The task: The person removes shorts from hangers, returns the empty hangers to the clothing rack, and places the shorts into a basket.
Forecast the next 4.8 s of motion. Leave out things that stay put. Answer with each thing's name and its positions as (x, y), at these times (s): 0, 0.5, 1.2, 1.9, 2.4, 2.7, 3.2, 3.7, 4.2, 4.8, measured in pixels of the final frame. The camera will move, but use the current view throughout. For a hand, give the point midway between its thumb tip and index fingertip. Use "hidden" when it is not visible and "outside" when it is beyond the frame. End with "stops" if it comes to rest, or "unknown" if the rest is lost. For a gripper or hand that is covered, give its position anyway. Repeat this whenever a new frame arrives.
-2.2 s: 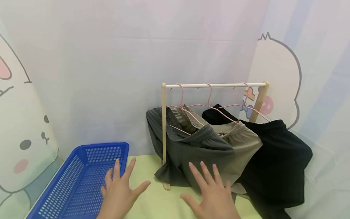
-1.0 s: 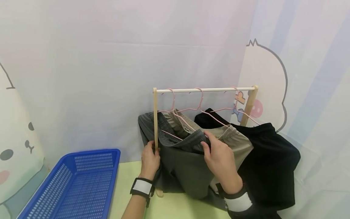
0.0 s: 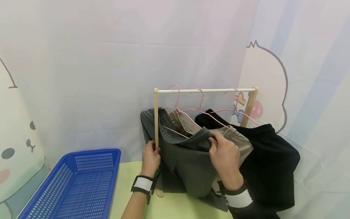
dark gray shorts: (185, 157) (195, 162) (215, 179) (202, 193) (178, 199) (169, 203) (168, 201) (154, 200) (152, 199) (150, 200)
pink wire hanger: (178, 118) (194, 121) (227, 139) (209, 157) (178, 162) (167, 166) (166, 164) (156, 169) (153, 169) (153, 167)
left hand: (160, 144) (160, 144) (160, 144) (147, 141) (138, 167) (129, 170) (128, 168) (140, 163) (140, 162) (135, 162)
right hand: (213, 136) (235, 143) (282, 165) (262, 167) (225, 163) (213, 164) (210, 164) (203, 168) (200, 169) (217, 168)

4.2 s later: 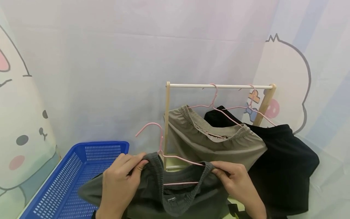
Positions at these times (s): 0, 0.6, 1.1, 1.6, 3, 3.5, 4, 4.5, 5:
dark gray shorts: (161, 196) (159, 196) (159, 195) (155, 196) (158, 193) (157, 194) (157, 194) (161, 196) (179, 203)
pink wire hanger: (164, 166) (163, 164) (162, 163) (162, 163) (169, 161) (188, 153) (198, 152) (216, 146) (215, 147)
left hand: (150, 158) (145, 158) (144, 156) (145, 157) (151, 155) (141, 155) (136, 157) (147, 161) (160, 161)
right hand: (211, 168) (229, 168) (228, 192) (227, 169) (204, 160) (221, 154) (233, 154) (258, 155) (257, 156)

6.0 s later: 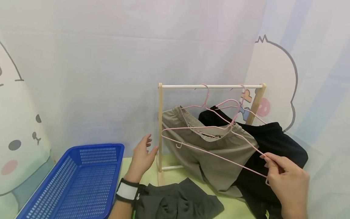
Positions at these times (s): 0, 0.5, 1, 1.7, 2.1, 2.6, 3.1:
pink wire hanger: (223, 144) (238, 132) (230, 121) (180, 117) (179, 120) stops
left hand: (157, 140) (164, 131) stops
right hand: (269, 155) (289, 150) (271, 136) (209, 122) (207, 128) (207, 128) (210, 128)

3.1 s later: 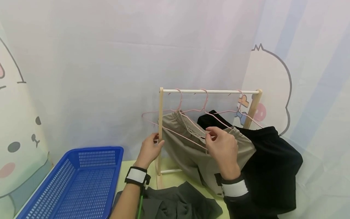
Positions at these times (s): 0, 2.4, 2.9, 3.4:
dark gray shorts: (172, 204) (160, 210) (158, 185) (107, 128)
right hand: (209, 131) (171, 203) (167, 160) (125, 103)

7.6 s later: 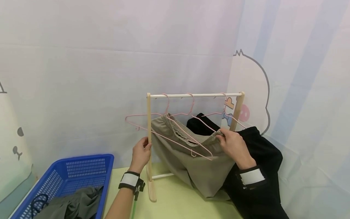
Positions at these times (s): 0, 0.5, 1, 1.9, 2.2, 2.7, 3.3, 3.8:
beige shorts: (196, 157) (197, 156) (200, 159) (205, 165) (205, 172) (204, 181) (210, 194) (205, 198)
pink wire hanger: (191, 125) (193, 122) (203, 126) (208, 133) (209, 144) (214, 162) (224, 178) (214, 182)
right hand: (220, 137) (224, 132) (232, 135) (240, 144) (241, 157) (245, 175) (261, 193) (254, 189)

